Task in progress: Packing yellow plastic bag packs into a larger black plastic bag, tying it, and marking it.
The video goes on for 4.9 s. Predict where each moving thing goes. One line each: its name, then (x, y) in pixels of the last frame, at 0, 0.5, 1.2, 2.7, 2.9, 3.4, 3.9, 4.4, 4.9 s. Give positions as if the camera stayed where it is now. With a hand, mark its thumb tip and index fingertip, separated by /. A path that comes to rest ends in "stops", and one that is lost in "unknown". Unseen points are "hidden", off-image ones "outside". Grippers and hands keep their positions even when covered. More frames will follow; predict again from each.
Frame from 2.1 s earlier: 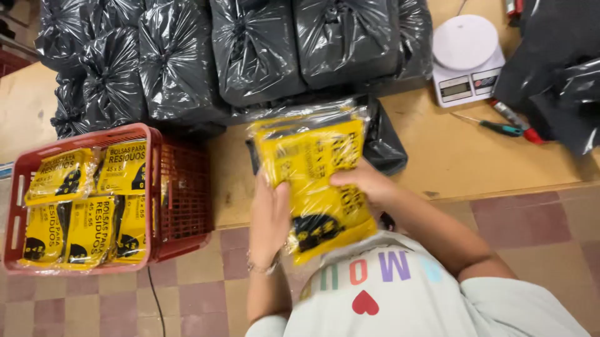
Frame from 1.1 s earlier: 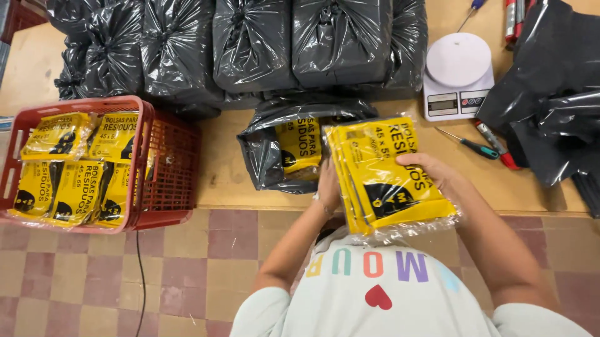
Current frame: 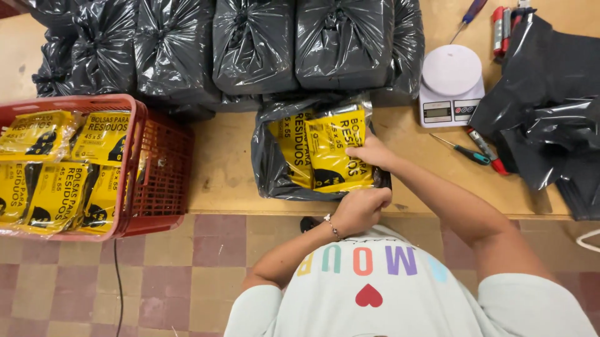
stack of yellow bag packs: (338, 150) (342, 139) (354, 151) (344, 138) (341, 145) (356, 148) (307, 131) (312, 129) (295, 137)
large black plastic bag: (314, 152) (317, 149) (321, 148) (311, 155) (327, 164) (339, 176) (321, 173) (327, 166) (319, 169)
left hand: (380, 205)/(384, 203) (377, 166)/(374, 163) (371, 129)/(355, 102) (226, 153)/(229, 163) (266, 223)/(259, 227) (290, 138)/(295, 144) (260, 185)/(264, 166) (278, 150)/(264, 138) (273, 108)/(278, 106)
right hand: (344, 153)/(354, 136) (377, 128)/(376, 119) (374, 114)/(374, 108) (398, 144)/(400, 139) (419, 126)/(414, 124) (379, 165)/(389, 165) (348, 143)/(360, 148) (333, 110)/(351, 120) (325, 114)/(336, 119)

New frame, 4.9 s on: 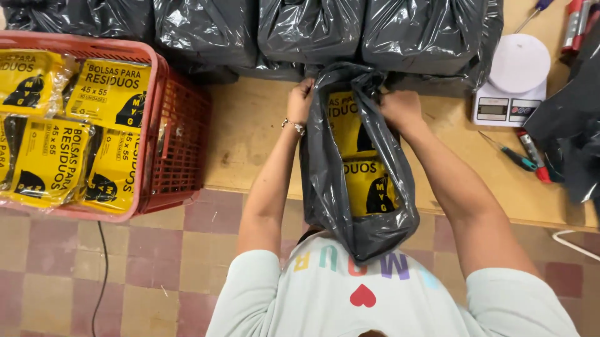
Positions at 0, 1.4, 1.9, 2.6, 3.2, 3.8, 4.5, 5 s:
large black plastic bag: (357, 161) (355, 166) (347, 187) (351, 162) (358, 159) (351, 160) (356, 170) (347, 169)
green and black screwdriver: (511, 153) (511, 153) (511, 153) (511, 153) (511, 153) (502, 152) (462, 125) (375, 77)
left hand: (314, 85)/(319, 84) (284, 207)/(274, 205) (222, 165)/(226, 169) (352, 178)/(355, 141) (341, 168)/(349, 151) (338, 167)/(345, 156) (332, 172)/(345, 162) (334, 171)/(343, 153)
right hand: (375, 101)/(384, 108) (435, 203)/(447, 193) (451, 199)/(489, 180) (367, 164)/(360, 155) (376, 169)/(367, 160) (518, 181)/(524, 176) (485, 139)/(485, 132) (361, 91)/(375, 81)

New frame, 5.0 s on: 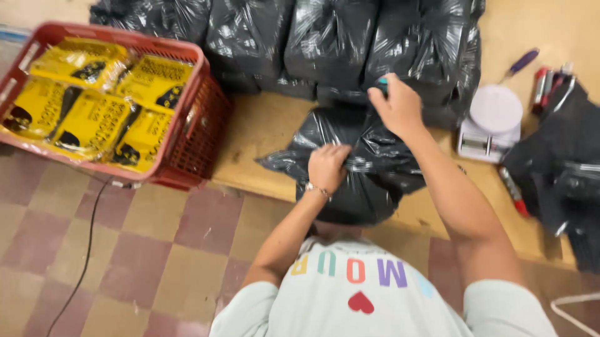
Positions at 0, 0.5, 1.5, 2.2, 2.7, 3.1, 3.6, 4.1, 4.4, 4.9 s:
green and black screwdriver: (382, 85) (366, 101) (357, 191) (465, 178) (455, 175) stops
left hand: (340, 167)/(350, 150) (343, 161)/(352, 149) (347, 150)/(352, 143) (346, 154)/(346, 149) (347, 154)/(346, 147) (346, 158)/(348, 150) (331, 160)/(334, 154) (328, 155)/(332, 146) (302, 156)/(305, 150) (268, 126)/(267, 127)
right hand: (370, 89)/(382, 85) (355, 102)/(366, 102) (349, 194)/(352, 180) (465, 187)/(475, 183) (402, 171)/(411, 142) (431, 161)/(433, 156) (357, 156)/(355, 155) (356, 157)/(360, 150) (355, 148)/(361, 152) (351, 152)/(362, 157)

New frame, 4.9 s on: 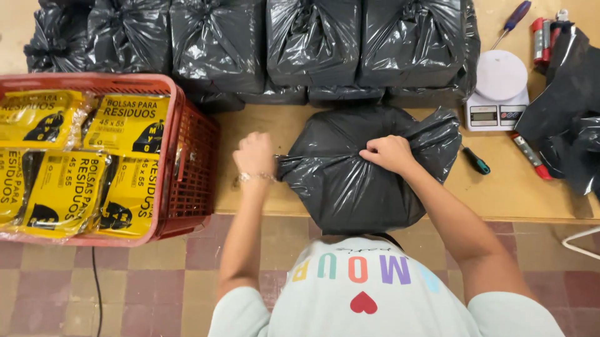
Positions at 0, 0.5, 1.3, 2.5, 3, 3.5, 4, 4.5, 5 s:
left hand: (265, 144)/(264, 145) (344, 165)/(336, 167) (300, 167)/(294, 174) (324, 158)/(314, 158) (326, 162)/(301, 165) (326, 173)/(307, 182) (369, 201)/(363, 212) (404, 173)/(395, 184) (359, 178)/(347, 175)
right hand: (360, 153)/(374, 156) (378, 164)/(377, 154) (375, 154)/(385, 154) (378, 152)/(396, 147) (373, 162)/(404, 164) (396, 155)/(395, 169) (331, 127)/(347, 136) (318, 169)/(334, 171) (341, 156)/(348, 153)

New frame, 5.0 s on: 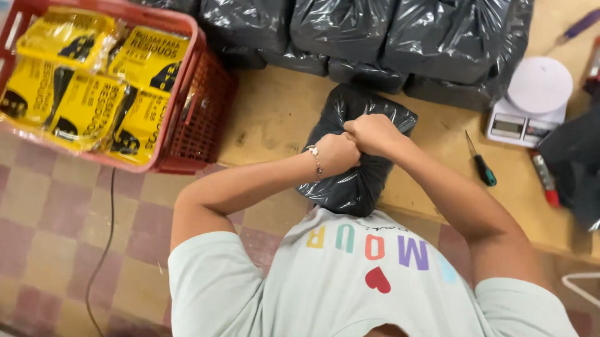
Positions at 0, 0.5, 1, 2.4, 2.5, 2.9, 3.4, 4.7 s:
left hand: (360, 162)/(349, 157) (353, 141)/(351, 131) (357, 143)/(364, 132) (343, 153)/(339, 151) (346, 143)/(341, 149) (354, 130)/(348, 146) (337, 155)/(328, 159) (359, 142)/(372, 134)
right hand: (346, 136)/(355, 135) (353, 151)/(362, 155) (357, 144)/(362, 150) (363, 147)/(362, 142) (364, 146)/(367, 138) (362, 138)/(381, 146) (368, 134)/(384, 134) (363, 143)/(363, 145)

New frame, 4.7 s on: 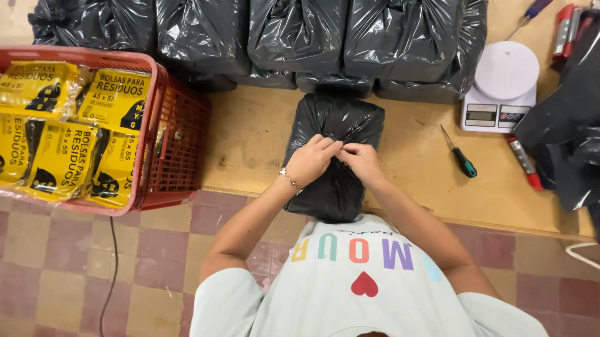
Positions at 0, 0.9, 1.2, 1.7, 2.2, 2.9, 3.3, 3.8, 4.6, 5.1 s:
red and silver marker: (524, 162) (524, 162) (524, 162) (516, 151) (479, 187) (342, 283) (373, 287) (352, 263) (324, 243) (319, 246)
red marker cap: (534, 181) (534, 181) (534, 181) (492, 188) (445, 197) (311, 292) (305, 290) (308, 223) (305, 196) (304, 198)
left hand: (328, 156)/(340, 147) (317, 145)/(314, 146) (312, 139)/(309, 141) (345, 168)/(334, 138) (327, 214)/(329, 207) (319, 304)/(313, 294) (310, 305)/(295, 305) (316, 236)/(308, 228) (313, 205)/(313, 196) (313, 206)/(311, 199)
right hand: (336, 154)/(336, 156) (334, 157)/(339, 162) (345, 174)/(356, 181) (519, 173)/(528, 167) (459, 194)/(460, 189) (321, 296)/(319, 291) (349, 291)/(344, 287) (334, 268)/(335, 253) (314, 241)/(310, 229) (308, 242)/(311, 237)

